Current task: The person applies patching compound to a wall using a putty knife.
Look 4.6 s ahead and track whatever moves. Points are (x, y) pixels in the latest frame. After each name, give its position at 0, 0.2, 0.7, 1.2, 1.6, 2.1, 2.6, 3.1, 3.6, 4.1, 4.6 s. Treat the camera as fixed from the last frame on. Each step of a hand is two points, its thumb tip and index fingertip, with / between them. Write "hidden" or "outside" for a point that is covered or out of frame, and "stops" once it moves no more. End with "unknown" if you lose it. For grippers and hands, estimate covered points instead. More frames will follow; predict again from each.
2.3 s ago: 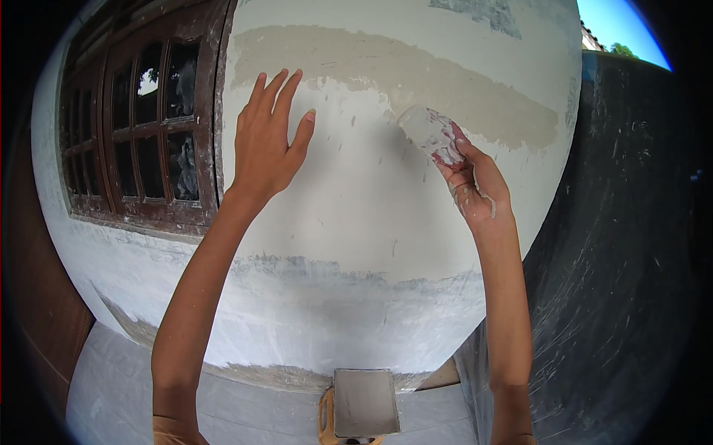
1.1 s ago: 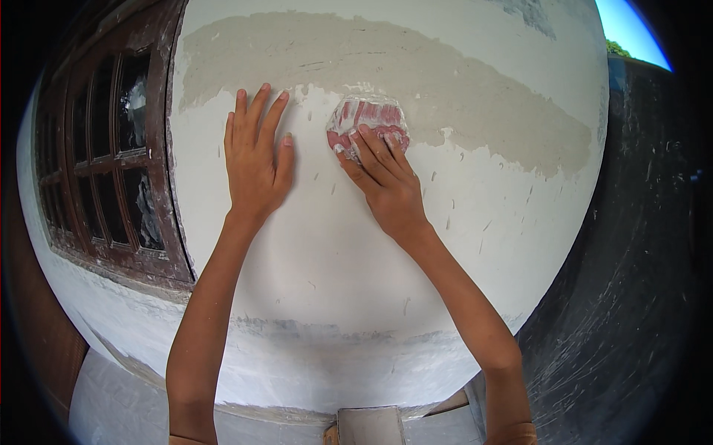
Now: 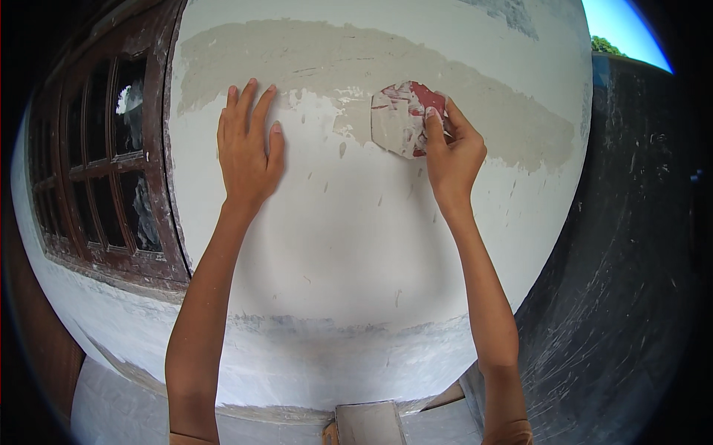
red plaster-smeared putty scraper: (408, 119) (442, 115) (393, 96) (410, 94) (423, 88) (372, 84) (435, 101) (424, 107) (378, 115) (431, 119) (444, 126)
right hand: (435, 113)/(444, 98) (452, 112)/(463, 99) (425, 89)/(439, 73) (428, 87)/(443, 71) (439, 81)/(455, 70) (408, 74)/(425, 62) (450, 94)/(464, 81) (443, 102)/(456, 87) (405, 110)/(418, 89) (451, 114)/(464, 101) (460, 122)/(473, 111)

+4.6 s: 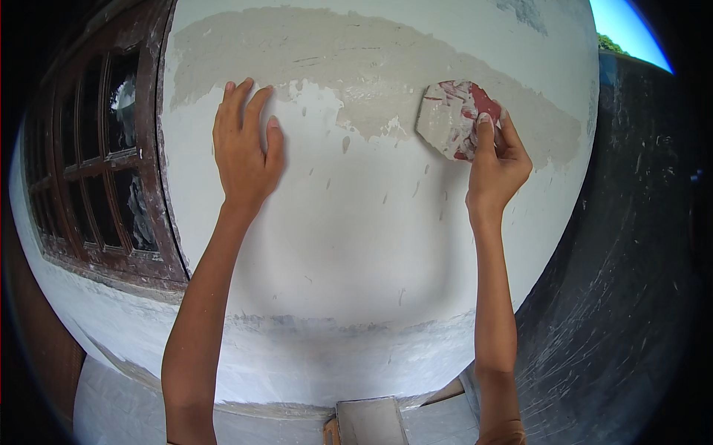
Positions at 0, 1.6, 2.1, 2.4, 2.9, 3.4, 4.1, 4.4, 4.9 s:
red plaster-smeared putty scraper: (457, 120) (462, 118) (424, 105) (465, 111) (481, 122) (454, 108) (422, 96) (381, 89) (397, 102)
right hand: (474, 117)/(487, 106) (469, 113)/(480, 101) (449, 105)/(458, 92) (482, 108)/(489, 100) (495, 122)/(498, 115) (476, 109)/(484, 101) (450, 93)/(461, 85) (426, 83)/(438, 72) (433, 99)/(443, 88)

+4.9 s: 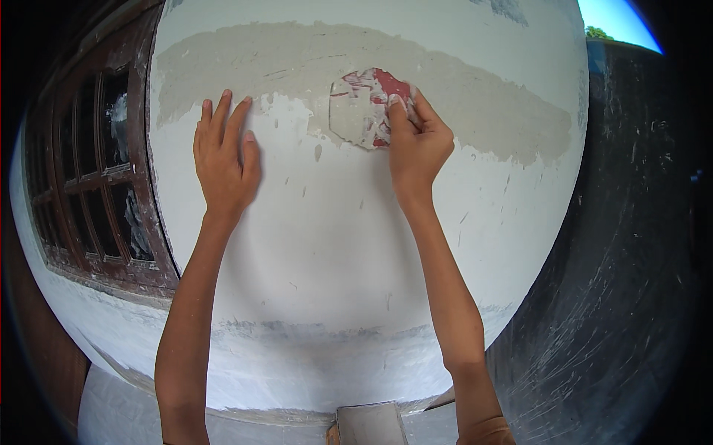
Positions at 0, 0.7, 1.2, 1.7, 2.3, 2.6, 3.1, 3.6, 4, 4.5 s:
red plaster-smeared putty scraper: (371, 108) (448, 101) (420, 109) (371, 116) (399, 108) (361, 98) (339, 96) (342, 96) (348, 97) (451, 126)
right hand: (406, 103)/(417, 90) (461, 101)/(467, 94) (440, 111)/(449, 103) (409, 113)/(419, 101) (430, 107)/(439, 99) (397, 94)/(407, 82) (379, 74)/(388, 61) (366, 68)/(370, 52) (384, 78)/(388, 67) (478, 125)/(482, 122)

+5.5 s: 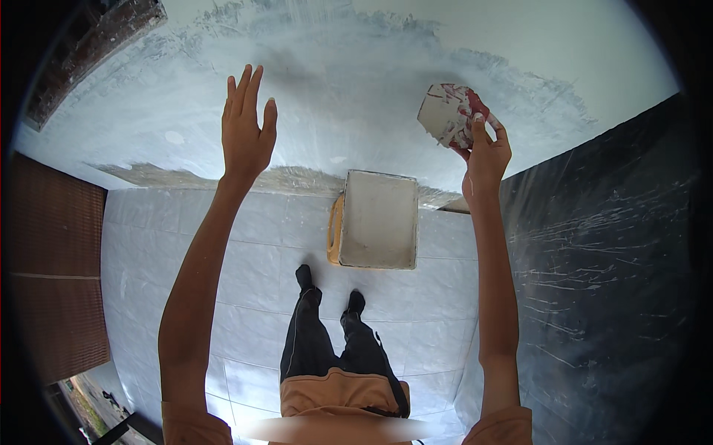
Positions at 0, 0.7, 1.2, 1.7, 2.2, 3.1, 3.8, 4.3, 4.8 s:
red plaster-smeared putty scraper: (452, 116) (380, 249) (367, 249) (373, 246) (376, 247) (356, 247) (359, 250) (362, 249) (381, 223)
left hand: (274, 100)/(264, 68) (324, 256)/(316, 243) (341, 256)/(340, 249) (341, 256)/(340, 249) (343, 256)/(341, 248) (343, 257)/(340, 249) (341, 256)/(340, 249) (341, 256)/(342, 249) (332, 231)/(327, 216)
right hand: (479, 115)/(480, 114) (385, 249)/(390, 243) (372, 249)/(377, 242) (375, 249)/(381, 241) (376, 250)/(382, 241) (356, 251)/(363, 242) (362, 251)/(368, 243) (372, 247)/(374, 241) (394, 223)/(394, 216)

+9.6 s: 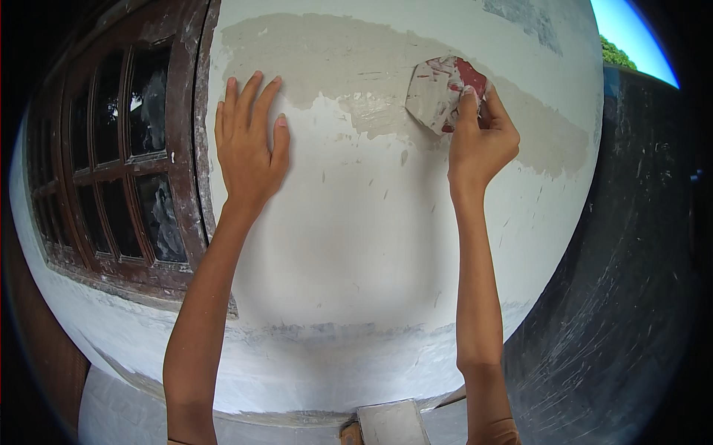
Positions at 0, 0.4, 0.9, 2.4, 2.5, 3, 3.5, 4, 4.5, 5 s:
red plaster-smeared putty scraper: (446, 96) (425, 81) (408, 108) (458, 118) (400, 113) (462, 113) (430, 111) (410, 110) (451, 97) (399, 82)
right hand: (453, 87)/(468, 76) (442, 81)/(454, 68) (441, 103)/(456, 90) (469, 114)/(480, 102) (436, 110)/(448, 93) (474, 109)/(485, 98) (451, 111)/(463, 95) (442, 108)/(457, 95) (464, 94)/(476, 83) (425, 60)/(427, 42)

